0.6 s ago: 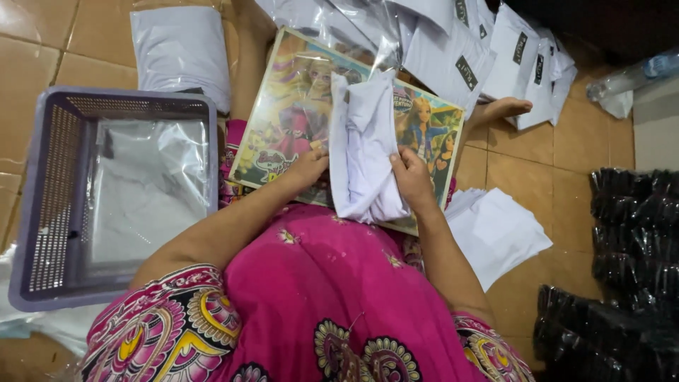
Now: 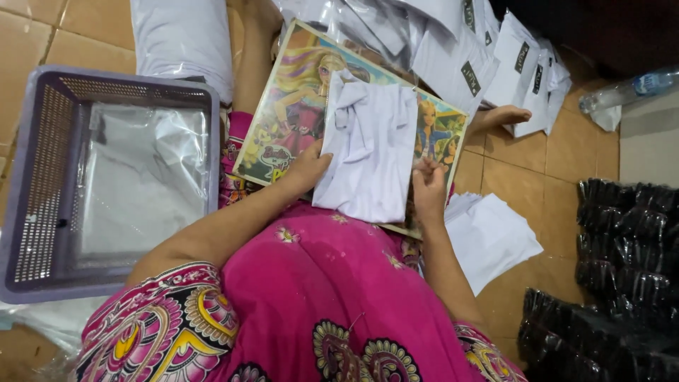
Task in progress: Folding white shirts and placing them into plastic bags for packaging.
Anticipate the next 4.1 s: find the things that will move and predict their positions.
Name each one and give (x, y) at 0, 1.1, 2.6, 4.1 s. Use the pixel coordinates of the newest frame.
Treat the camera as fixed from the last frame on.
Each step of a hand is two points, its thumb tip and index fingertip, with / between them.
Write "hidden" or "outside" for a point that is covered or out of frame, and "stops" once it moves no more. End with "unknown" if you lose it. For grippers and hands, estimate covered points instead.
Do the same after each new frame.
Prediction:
left hand: (331, 153)/(332, 143) (333, 157)/(329, 153) (342, 164)/(337, 147) (317, 167)/(315, 167)
right hand: (416, 172)/(424, 161) (358, 101)/(363, 99) (393, 164)/(391, 158) (391, 188)/(390, 192)

